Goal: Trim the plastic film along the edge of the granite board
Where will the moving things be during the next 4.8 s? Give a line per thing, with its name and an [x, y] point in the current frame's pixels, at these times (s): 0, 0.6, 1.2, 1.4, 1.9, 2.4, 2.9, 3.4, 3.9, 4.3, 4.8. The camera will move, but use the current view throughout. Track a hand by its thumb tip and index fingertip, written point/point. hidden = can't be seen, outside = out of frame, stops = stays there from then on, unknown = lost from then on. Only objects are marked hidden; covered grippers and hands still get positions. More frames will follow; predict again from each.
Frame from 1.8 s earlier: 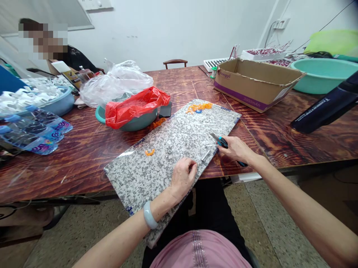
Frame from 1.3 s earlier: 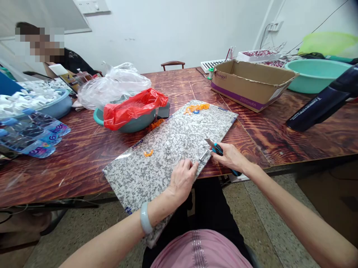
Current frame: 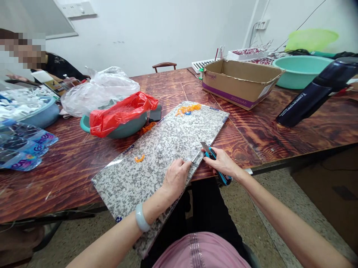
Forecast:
blue and black utility knife: [215, 162] [214, 162] [214, 161] [215, 162] [214, 162] [215, 162] [208, 172] [208, 169] [208, 169] [205, 170] [209, 174]
right hand: [205, 158]/[201, 153] [204, 159]/[200, 151] [204, 159]/[200, 153] [204, 158]/[201, 153] [204, 159]/[200, 152] [204, 158]/[202, 155] [202, 172]/[207, 171] [204, 171]/[206, 168] [205, 172]/[207, 169] [202, 170]/[204, 168] [206, 175]/[208, 171]

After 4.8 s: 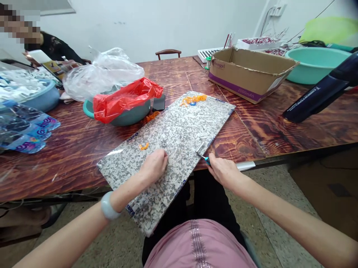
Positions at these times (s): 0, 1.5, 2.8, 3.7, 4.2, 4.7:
blue and black utility knife: [213, 164] [220, 141] [213, 130] [238, 133] [233, 135] [233, 135]
left hand: [171, 158]/[170, 161] [195, 153]/[194, 157] [145, 169]/[146, 169] stops
right hand: [210, 164]/[211, 162] [211, 140]/[213, 141] [206, 131]/[209, 130] [229, 132]/[234, 135] [225, 134]/[229, 135] [225, 134]/[229, 136]

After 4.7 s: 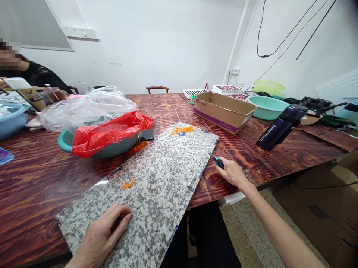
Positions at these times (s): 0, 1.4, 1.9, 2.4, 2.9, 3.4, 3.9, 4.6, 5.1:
blue and black utility knife: [223, 166] hidden hidden [219, 172] [221, 181] [220, 184] [220, 181] [213, 183] [212, 185]
left hand: [130, 219]/[129, 218] [126, 229]/[127, 227] [126, 231]/[126, 229] [132, 223]/[133, 225] [183, 197]/[181, 199] [184, 194]/[183, 197] [182, 200]/[188, 194] [189, 190]/[188, 193] [189, 189]/[189, 192]

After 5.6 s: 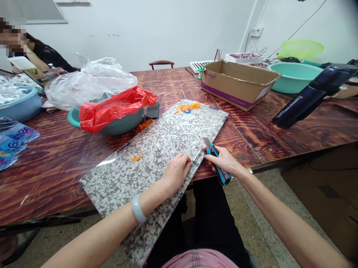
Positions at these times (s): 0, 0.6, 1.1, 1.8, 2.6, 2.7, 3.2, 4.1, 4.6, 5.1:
blue and black utility knife: [216, 160] [216, 160] [216, 160] [216, 159] [216, 160] [216, 160] [218, 165] [209, 169] [207, 169] [212, 173]
left hand: [190, 162]/[190, 166] [190, 162]/[191, 165] [192, 162]/[192, 166] [191, 162]/[193, 164] [191, 162]/[191, 165] [191, 162]/[191, 165] [191, 162]/[190, 165] [191, 163]/[190, 165] [186, 171]/[184, 173] [169, 164]/[169, 167]
right hand: [206, 157]/[203, 151] [205, 157]/[202, 150] [206, 157]/[202, 150] [206, 157]/[202, 150] [206, 157]/[202, 150] [205, 157]/[202, 150] [207, 161]/[210, 162] [205, 172]/[207, 168] [204, 170]/[206, 168] [208, 176]/[210, 172]

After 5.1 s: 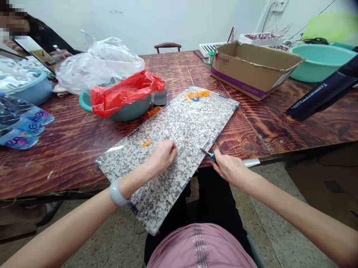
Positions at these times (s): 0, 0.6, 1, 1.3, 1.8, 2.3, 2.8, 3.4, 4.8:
blue and black utility knife: [219, 160] [223, 163] [230, 152] [220, 138] [222, 131] [223, 142] [223, 144] stops
left hand: [177, 149]/[177, 152] [192, 154]/[192, 157] [197, 151]/[197, 154] [200, 151]/[198, 154] [197, 152]/[199, 153] [199, 150]/[200, 152] stops
right hand: [214, 162]/[216, 159] [214, 160]/[219, 162] [218, 148]/[223, 150] [213, 139]/[212, 139] [215, 132]/[217, 133] [214, 141]/[210, 137] [212, 143]/[210, 139] stops

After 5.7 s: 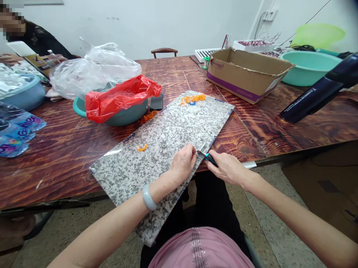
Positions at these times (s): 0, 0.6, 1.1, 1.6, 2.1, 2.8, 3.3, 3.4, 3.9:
blue and black utility knife: [215, 162] [214, 161] [214, 162] [212, 161] [217, 168] [218, 143] [222, 136] [221, 135] [222, 147]
left hand: [194, 155]/[195, 155] [195, 155]/[196, 156] [192, 160]/[191, 161] [188, 158]/[187, 160] [190, 160]/[189, 163] [194, 157]/[194, 160] [194, 159]/[195, 160] [193, 161]/[196, 159] [197, 155]/[196, 157]
right hand: [209, 162]/[213, 162] [209, 162]/[211, 158] [211, 163]/[212, 160] [208, 163]/[210, 160] [210, 167]/[213, 166] [211, 143]/[214, 144] [215, 138]/[217, 138] [215, 137]/[218, 137] [213, 145]/[209, 142]

